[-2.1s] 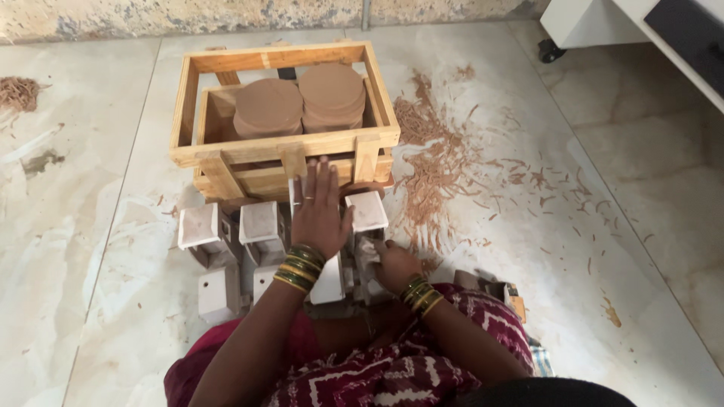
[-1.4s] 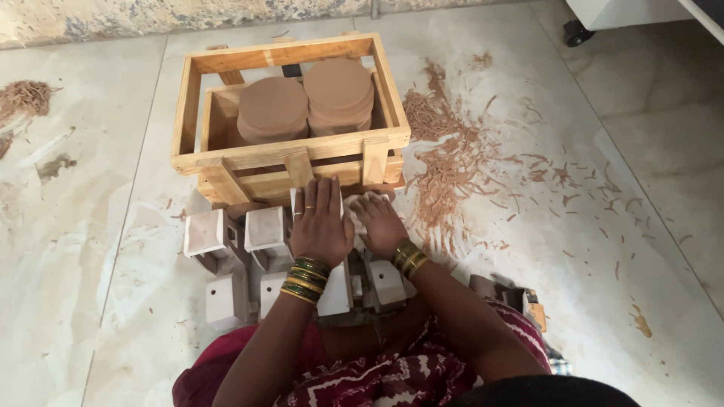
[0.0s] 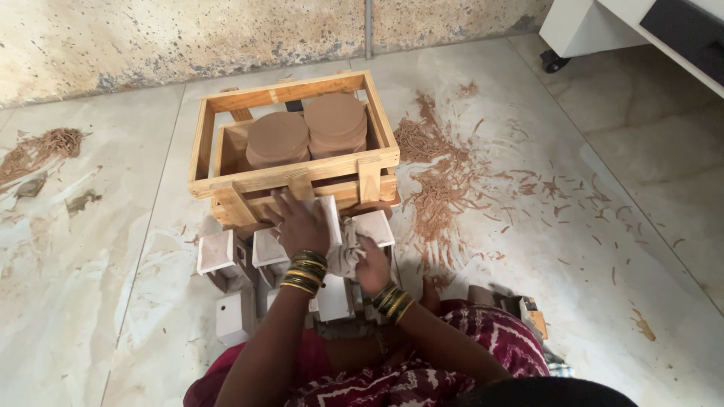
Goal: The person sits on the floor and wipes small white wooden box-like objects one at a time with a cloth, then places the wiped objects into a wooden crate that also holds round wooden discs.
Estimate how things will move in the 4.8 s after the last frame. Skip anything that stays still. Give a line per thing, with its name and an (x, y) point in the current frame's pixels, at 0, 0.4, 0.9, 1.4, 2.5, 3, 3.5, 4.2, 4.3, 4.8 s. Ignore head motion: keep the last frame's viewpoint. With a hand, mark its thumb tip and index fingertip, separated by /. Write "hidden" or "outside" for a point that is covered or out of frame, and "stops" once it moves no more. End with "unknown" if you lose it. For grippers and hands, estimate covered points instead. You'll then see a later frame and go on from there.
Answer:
crumpled off-white cloth: (347, 256) (349, 241) (343, 301) (398, 268) (379, 305) (380, 300) (381, 301) (380, 299) (381, 297) (450, 247)
left hand: (317, 203)/(284, 189) (317, 206)/(291, 185) (319, 206)/(303, 182) (321, 211)/(308, 187) (263, 295)/(233, 286) (306, 328)/(272, 285) (310, 328)/(274, 285) (314, 310)/(273, 280) (314, 309)/(270, 279) (307, 299)/(271, 293)
right hand: (363, 254)/(359, 227) (353, 246)/(346, 227) (348, 317)/(335, 299) (401, 278)/(397, 266) (385, 313)/(377, 295) (388, 311)/(379, 290) (386, 309)/(379, 289) (384, 310)/(377, 288) (383, 303)/(381, 285) (466, 227)/(449, 227)

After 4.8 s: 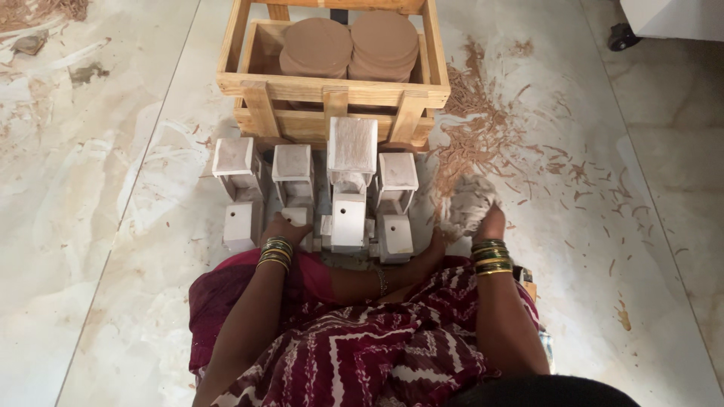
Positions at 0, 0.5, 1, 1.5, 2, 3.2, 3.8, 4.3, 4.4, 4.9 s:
white wooden toy tractor body: (294, 192) (281, 185) (266, 152) (419, 184) (412, 191) (412, 205) stops
crumpled off-white cloth: (469, 206) (448, 202) (437, 200) (456, 223) (418, 238) hidden hidden hidden hidden hidden
left hand: (316, 224)/(280, 211) (299, 215)/(267, 204) (280, 219)/(242, 190) (409, 221)/(384, 199) (413, 230)/(383, 204) (315, 211)/(321, 213) (326, 250)/(318, 233) (322, 244)/(317, 245) (323, 246)/(318, 247) (316, 249)/(313, 246)
right hand: (491, 189)/(473, 186) (467, 188)/(458, 193) (444, 188)/(436, 177) (456, 206)/(450, 196) (409, 219)/(408, 201) (417, 228)/(417, 229) (406, 226)/(408, 225) (400, 222)/(397, 222) (396, 222)/(391, 221) (394, 220)/(391, 219)

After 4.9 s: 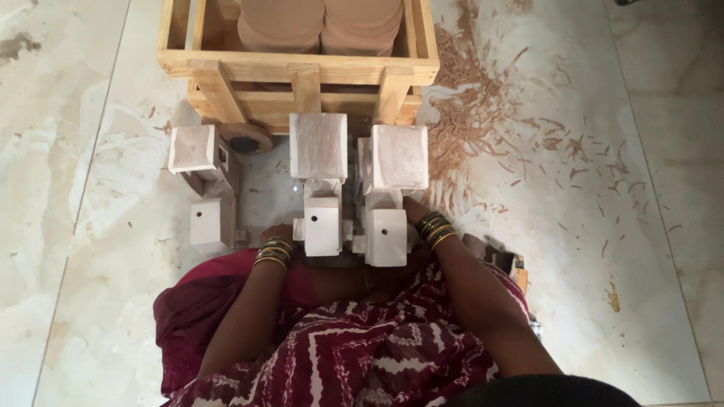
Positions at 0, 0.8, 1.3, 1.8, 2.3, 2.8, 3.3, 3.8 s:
white wooden toy tractor body: (391, 198) (386, 192) (387, 184) (385, 186) (388, 184) (386, 188) stops
crumpled off-white cloth: hidden (373, 157) (395, 175) (382, 142) (406, 204) (372, 191) (361, 191) (388, 202)
left hand: (297, 238)/(294, 234) (407, 258)/(412, 217) (408, 254)/(407, 215) (404, 253)/(410, 208) (399, 263)/(397, 203) (391, 255)/(379, 205) stops
right hand: (379, 205)/(376, 203) (373, 160)/(368, 135) (399, 197)/(382, 179) (379, 142)/(369, 113) (411, 215)/(410, 192) (375, 202)/(374, 187) (365, 197)/(373, 190) (399, 231)/(396, 203)

